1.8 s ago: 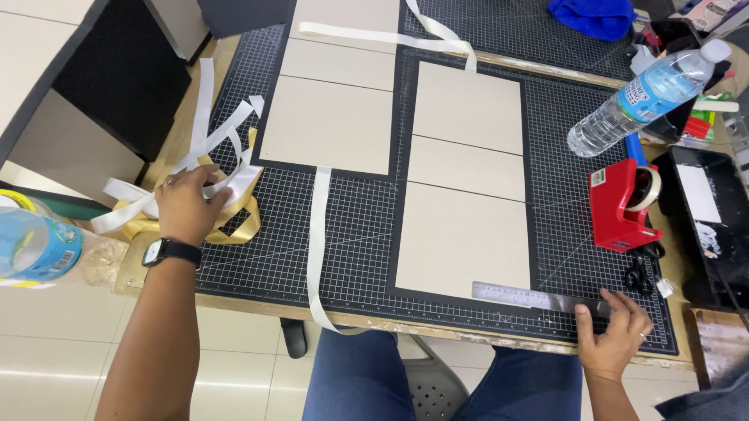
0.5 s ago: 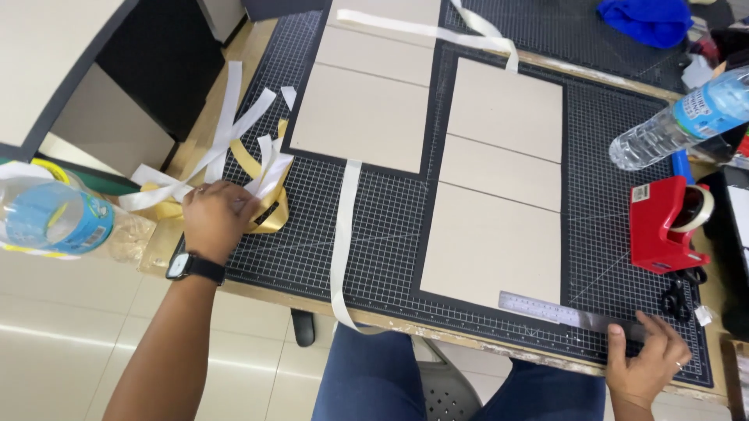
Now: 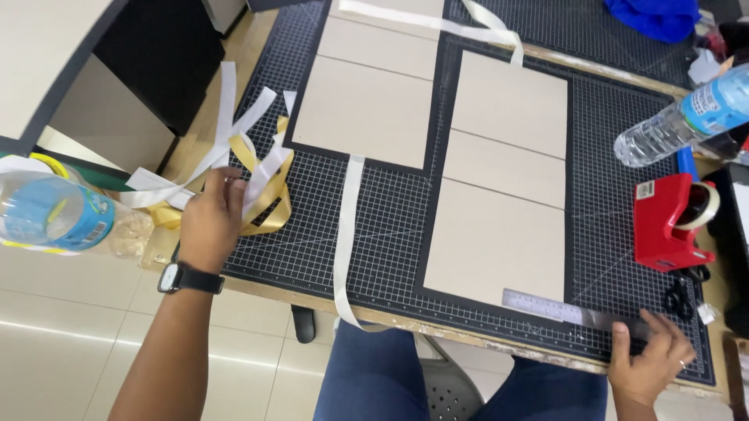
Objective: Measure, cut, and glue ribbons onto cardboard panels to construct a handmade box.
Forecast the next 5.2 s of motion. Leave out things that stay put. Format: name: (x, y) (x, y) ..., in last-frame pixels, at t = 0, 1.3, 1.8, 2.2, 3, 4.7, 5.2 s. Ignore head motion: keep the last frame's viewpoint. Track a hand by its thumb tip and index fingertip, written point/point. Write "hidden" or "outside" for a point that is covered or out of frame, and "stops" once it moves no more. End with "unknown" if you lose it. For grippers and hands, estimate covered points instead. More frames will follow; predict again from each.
short cream ribbon piece: hidden hidden hidden hidden hidden outside (517, 406)
tangled white satin ribbon: (261, 173) (256, 168) (262, 165) (308, 162) (311, 175) stops
gold satin ribbon: (269, 207) (269, 207) (268, 201) (311, 199) (305, 207) stops
left hand: (243, 184)/(240, 177) (256, 195)/(242, 193) (255, 174)/(248, 186) (308, 127)/(305, 140) (266, 184)/(280, 172) (512, 316)/(513, 305) outside
right hand: (619, 327)/(647, 313) (623, 328)/(648, 316) (626, 330)/(648, 319) (628, 329)/(647, 320) (629, 330)/(647, 321) outside outside

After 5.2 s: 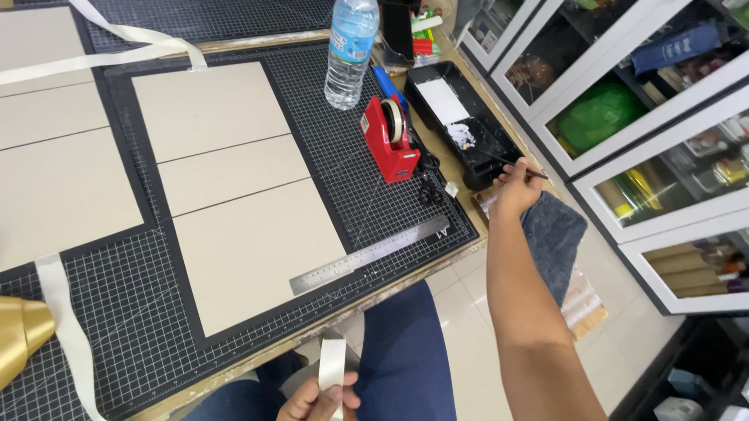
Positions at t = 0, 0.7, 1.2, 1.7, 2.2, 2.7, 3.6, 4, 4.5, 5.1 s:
short cream ribbon piece: (332, 372) (323, 359) (283, 358) (280, 383) (282, 386) (282, 386) (273, 386) (271, 388) (267, 392) (273, 390)
thin dark glue brush: (515, 167) (491, 119) (472, 177) (372, 372) (361, 383) (365, 395) (351, 390) (355, 395) (350, 389) (344, 387)
left hand: (339, 386)/(353, 376) (332, 367)/(342, 349) (285, 362)/(296, 336) (283, 395)/(286, 358) (286, 401)/(284, 358) (287, 400)/(286, 359) (276, 398)/(282, 358) (273, 400)/(284, 362) (268, 398)/(287, 367) (274, 400)/(279, 356)
right hand: (522, 160)/(520, 163) (495, 107)/(489, 115) (494, 164)/(484, 171) (400, 351)/(378, 358) (387, 361)/(365, 363) (389, 368)/(365, 371) (381, 362)/(361, 364) (389, 364)/(368, 367) (388, 357)/(369, 360) (386, 350)/(365, 354)

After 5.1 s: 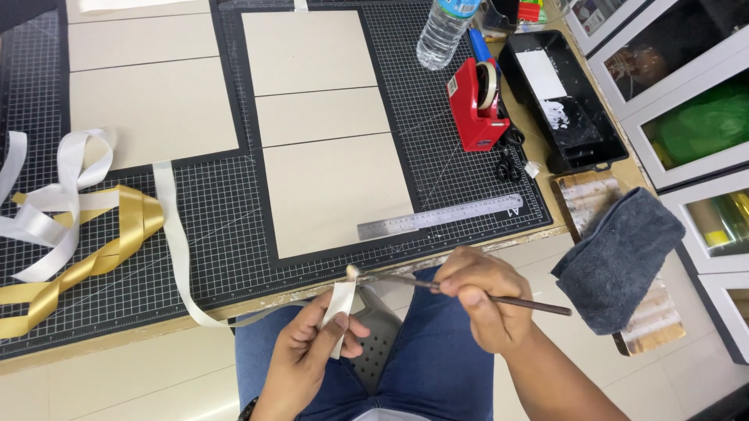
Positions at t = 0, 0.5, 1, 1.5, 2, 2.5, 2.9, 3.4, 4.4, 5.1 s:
short cream ribbon piece: (339, 312) (334, 312) (335, 312) (337, 305) (368, 304) (356, 308) (361, 281) (359, 274) stops
thin dark glue brush: (459, 291) (493, 274) (596, 155) (582, 164) stops
left hand: (341, 321)/(347, 285) (336, 317)/(348, 289) (341, 324)/(345, 289) (344, 320)/(327, 275) (365, 326)/(336, 261) (347, 321)/(309, 264) (324, 274)/(321, 244) (323, 262)/(333, 233) (327, 261)/(340, 228) (330, 264)/(343, 229)
right hand: (470, 291)/(446, 291) (517, 270)/(492, 269) (615, 167)/(609, 164) (580, 161)/(579, 170) (372, 315)/(349, 293) (363, 305)/(364, 304) (359, 267)/(367, 278) (354, 262)/(358, 270) stops

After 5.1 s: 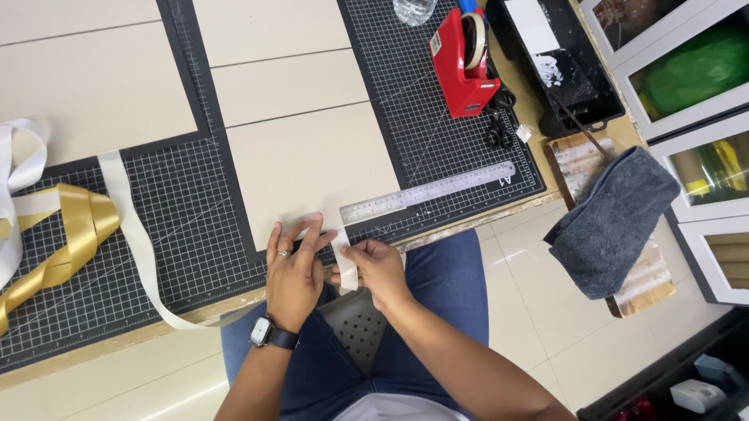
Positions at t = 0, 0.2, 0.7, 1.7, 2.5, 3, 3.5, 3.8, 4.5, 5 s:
left hand: (310, 254)/(320, 216) (310, 255)/(321, 216) (308, 254)/(317, 216) (301, 258)/(303, 223) (312, 254)/(313, 219) (312, 254)/(313, 217) (313, 254)/(314, 218) (310, 254)/(310, 218) (306, 257)/(307, 227) (306, 257)/(307, 227)
right hand: (337, 248)/(343, 255) (338, 249)/(343, 256) (338, 249)/(343, 256) (357, 292)/(366, 284) (346, 275)/(339, 269) (346, 276)/(337, 268) (345, 273)/(337, 264) (344, 266)/(340, 250) (466, 137)/(470, 126) (474, 73)/(482, 79)

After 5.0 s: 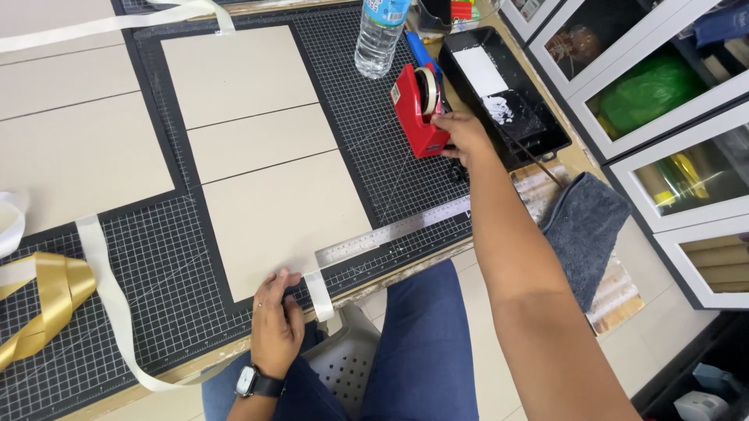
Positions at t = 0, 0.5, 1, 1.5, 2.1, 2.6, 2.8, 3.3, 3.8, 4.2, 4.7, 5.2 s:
piece of clear tape: hidden hidden (444, 141) (404, 174) (338, 230) (302, 284) (303, 289) (306, 285) (297, 281) (304, 274) stops
left hand: (285, 301)/(283, 272) (286, 300)/(283, 272) (286, 301)/(283, 272) (281, 300)/(278, 269) (281, 286)/(269, 258) (295, 290)/(297, 273) (298, 298)/(301, 293) (295, 295)/(296, 295) (280, 290)/(283, 289) (286, 277)/(286, 278) (295, 278)/(290, 278) (294, 278)/(290, 281)
right hand: (431, 119)/(439, 124) (448, 130)/(454, 135) (441, 140)/(447, 151) (410, 211)/(416, 177) (366, 236)/(344, 237) (333, 296)/(312, 301) (330, 298)/(312, 306) (314, 252)/(311, 265) (312, 267)/(312, 271) (321, 269)/(322, 266) (326, 268)/(329, 264) (326, 267)/(329, 265)

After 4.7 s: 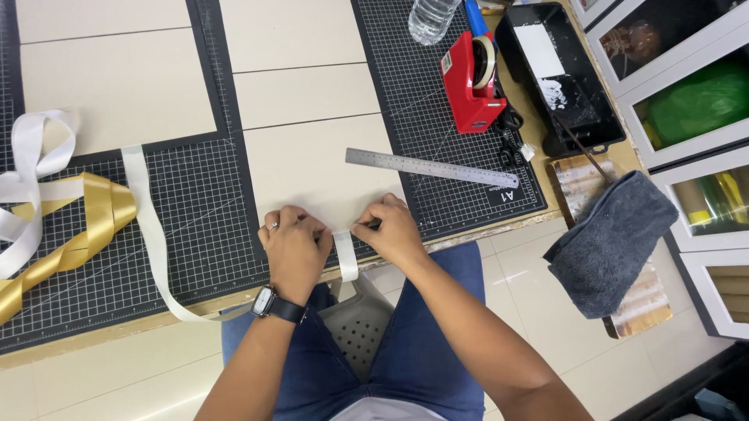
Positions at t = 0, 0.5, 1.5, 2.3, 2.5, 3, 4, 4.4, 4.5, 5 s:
steel ruler: (432, 168) (432, 168) (432, 168) (432, 168) (432, 168) (432, 168) (443, 160) (463, 146) stops
left hand: (325, 235)/(320, 234) (324, 235)/(320, 237) (318, 234)/(296, 215) (326, 232)/(298, 209) (321, 234)/(295, 212) (322, 233)/(294, 212) (340, 267)/(344, 238) (280, 245)/(254, 222) (288, 236)/(257, 215) (242, 193)/(195, 176)
right hand: (357, 229)/(360, 226) (357, 229)/(360, 227) (358, 228)/(370, 210) (342, 233)/(364, 206) (356, 232)/(369, 206) (345, 239)/(365, 205) (446, 167)/(459, 158) (423, 167)/(423, 159) (398, 178)/(411, 165) (399, 172)/(417, 168)

